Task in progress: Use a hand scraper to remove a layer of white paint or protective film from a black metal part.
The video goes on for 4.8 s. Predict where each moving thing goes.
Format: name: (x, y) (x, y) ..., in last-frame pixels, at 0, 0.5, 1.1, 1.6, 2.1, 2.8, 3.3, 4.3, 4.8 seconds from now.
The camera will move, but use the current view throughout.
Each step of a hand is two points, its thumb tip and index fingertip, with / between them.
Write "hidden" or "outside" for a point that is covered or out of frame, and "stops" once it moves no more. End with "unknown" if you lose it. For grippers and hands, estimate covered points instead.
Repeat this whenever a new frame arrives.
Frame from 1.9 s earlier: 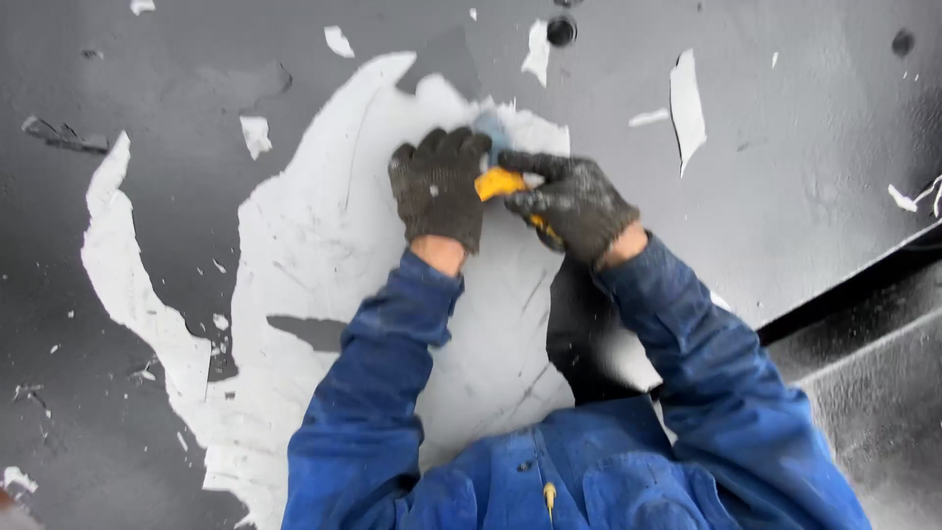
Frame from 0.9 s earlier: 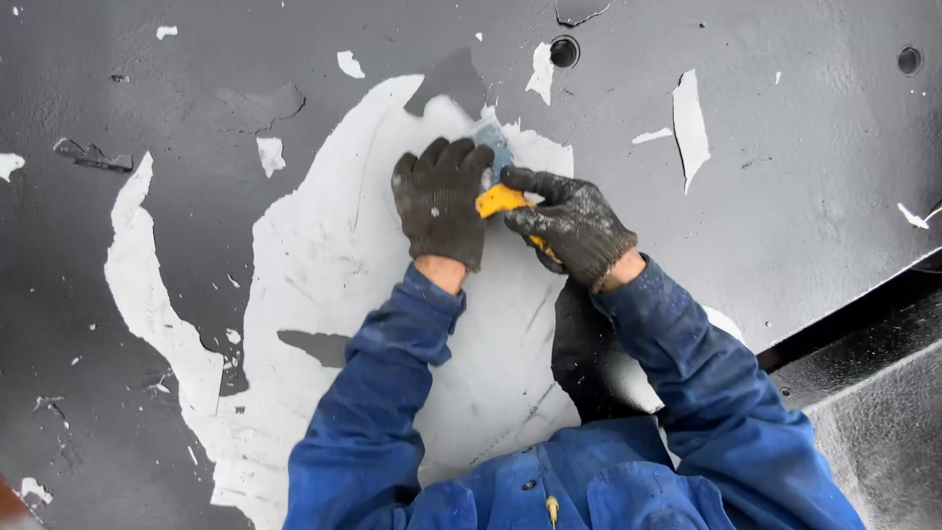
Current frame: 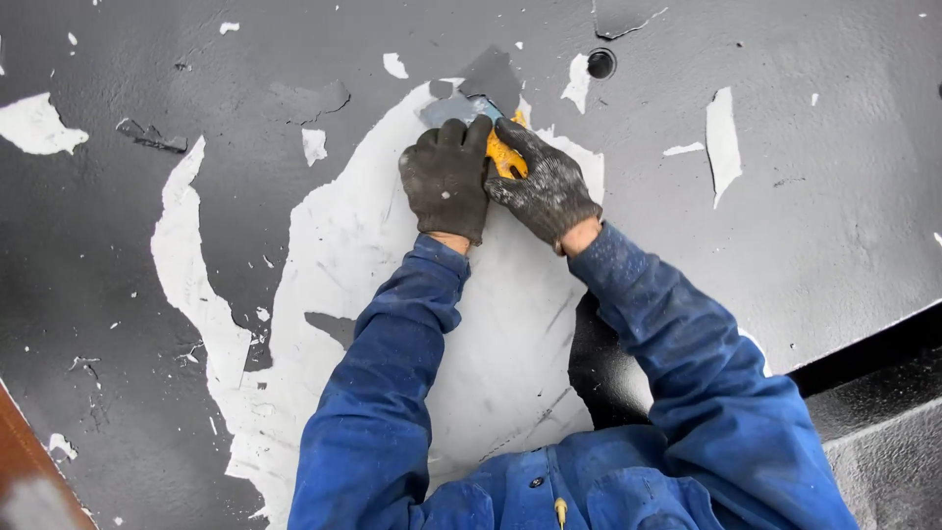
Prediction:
hand scraper with yellow handle: (497, 138) (491, 126) (491, 128) (486, 133) (507, 150) (484, 134) (499, 143) (500, 115) (478, 177)
jagged triangular paint flake: (487, 77) (475, 81) (485, 65) (461, 39) (309, 84) (322, 116) stops
left hand: (485, 154)/(480, 118) (466, 146)/(465, 107) (468, 82)/(464, 54) (441, 61)/(437, 55) (325, 122)/(292, 101) (467, 144)/(456, 111) (473, 145)/(467, 114) (470, 119)/(478, 80) (468, 186)/(447, 142)
right hand: (489, 170)/(500, 120) (486, 166)/(488, 124) (497, 176)/(489, 128) (495, 178)/(489, 131) (521, 203)/(516, 150) (491, 156)/(490, 125) (485, 168)/(498, 134) (496, 122)/(496, 104) (462, 189)/(473, 183)

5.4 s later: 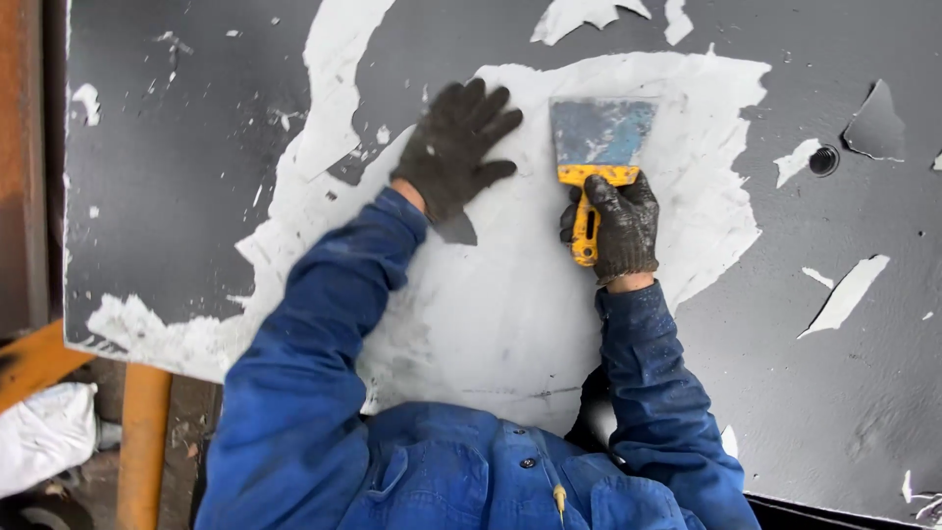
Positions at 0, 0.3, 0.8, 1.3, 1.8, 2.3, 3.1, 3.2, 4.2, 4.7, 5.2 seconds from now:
hand scraper with yellow handle: (598, 172) (597, 184) (476, 313) (383, 193) (431, 50) (478, 172) (454, 117) (449, 115) (469, 51) (462, 30) outside
long white paint strip: (333, 74) (53, 167) hidden hidden hidden hidden hidden hidden hidden hidden hidden
large pointed paint sheet: hidden hidden hidden hidden hidden hidden (370, 80) (369, 79) (410, 36) (399, 21) (252, 65)
left hand: (511, 164)/(507, 101) (194, 152)/(146, 122) (220, 251)/(173, 224) (217, 248)/(178, 222) (254, 271)/(216, 245) (240, 255)/(200, 229) (258, 260)/(227, 234) (274, 263)/(249, 237) (282, 279)/(265, 245) (284, 282)/(266, 248) (276, 273)/(252, 236)
right hand: (595, 185)/(599, 171) (591, 197)/(597, 186) (476, 319)/(472, 314) (388, 190)/(384, 190) (443, 73)/(439, 71) (483, 175)/(486, 169) (439, 116)/(467, 120) (442, 112)/(461, 115) (462, 54)/(458, 57) (454, 34)/(448, 44) outside

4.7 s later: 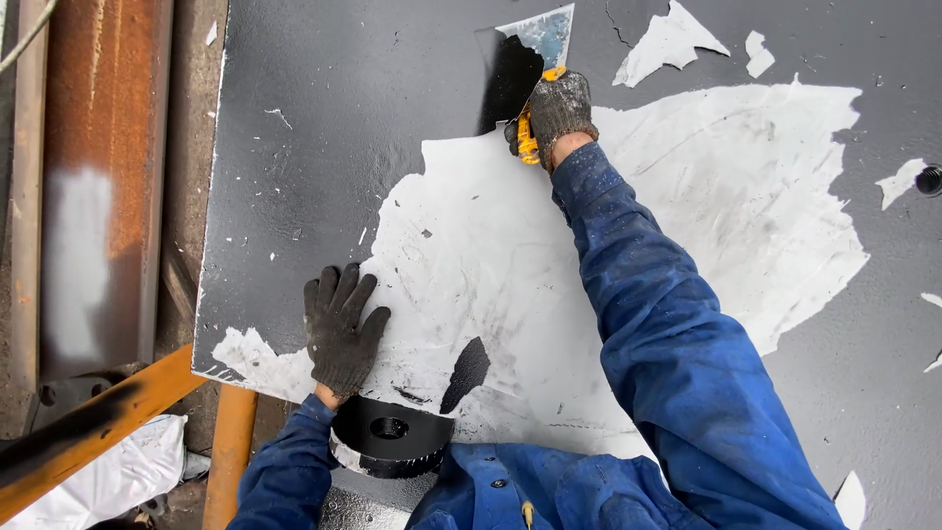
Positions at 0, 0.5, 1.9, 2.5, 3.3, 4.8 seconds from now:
hand scraper with yellow handle: (542, 79) (389, 49) (509, 115) (505, 88) (463, 30) (486, 183)
large pointed paint sheet: (508, 77) (298, 183) stops
right hand: (535, 83)/(528, 92) (402, 51)/(408, 51) (507, 117)/(506, 115) (498, 92)/(499, 90) (454, 35)/(463, 36) (494, 183)/(497, 187)

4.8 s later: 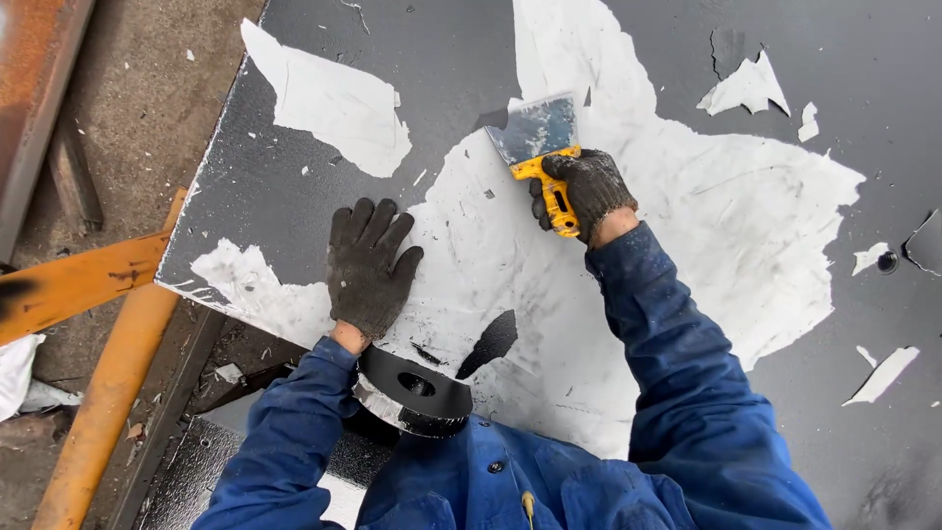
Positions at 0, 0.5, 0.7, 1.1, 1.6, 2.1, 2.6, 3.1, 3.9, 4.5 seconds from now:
hand scraper with yellow handle: (545, 160) (520, 131) outside outside (528, 83) (575, 82) (554, 51) (596, 74) (546, 19) (571, 100)
left hand: (420, 245)/(411, 212) (429, 252)/(425, 218) (420, 251)/(418, 215) (401, 221)/(396, 188) (402, 237)/(391, 204) (400, 221)/(387, 190) (410, 227)/(395, 194) (401, 224)/(391, 195) (416, 235)/(400, 202) (406, 221)/(392, 187)
right hand: (556, 163)/(551, 167) (516, 126)/(521, 132) (497, 9)/(491, 22) (455, 14)/outside (537, 82)/(526, 85) (583, 67)/(578, 83) (559, 41)/(561, 58) (603, 65)/(597, 87) (562, 12)/(552, 14) (576, 97)/(577, 104)

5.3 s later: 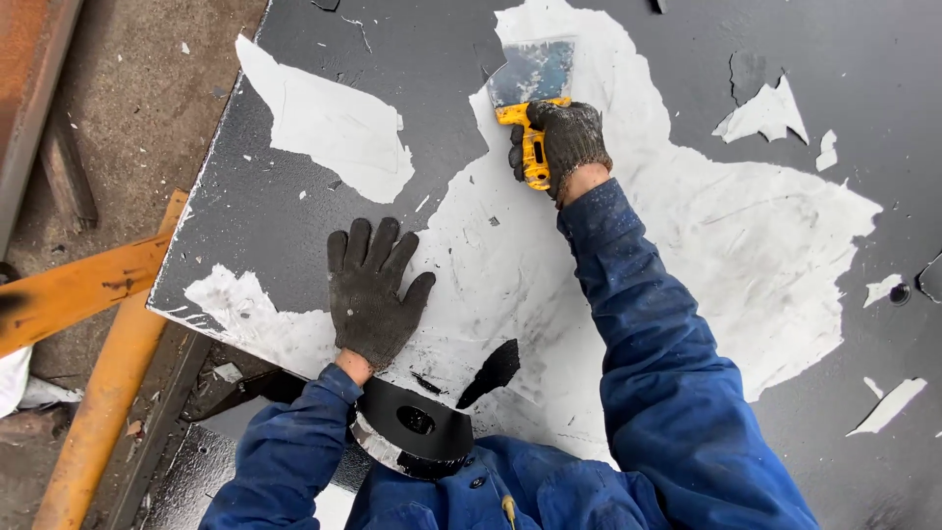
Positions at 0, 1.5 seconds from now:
hand scraper with yellow handle: (533, 109) (543, 136)
right hand: (536, 114)/(530, 118) (549, 137)/(544, 139)

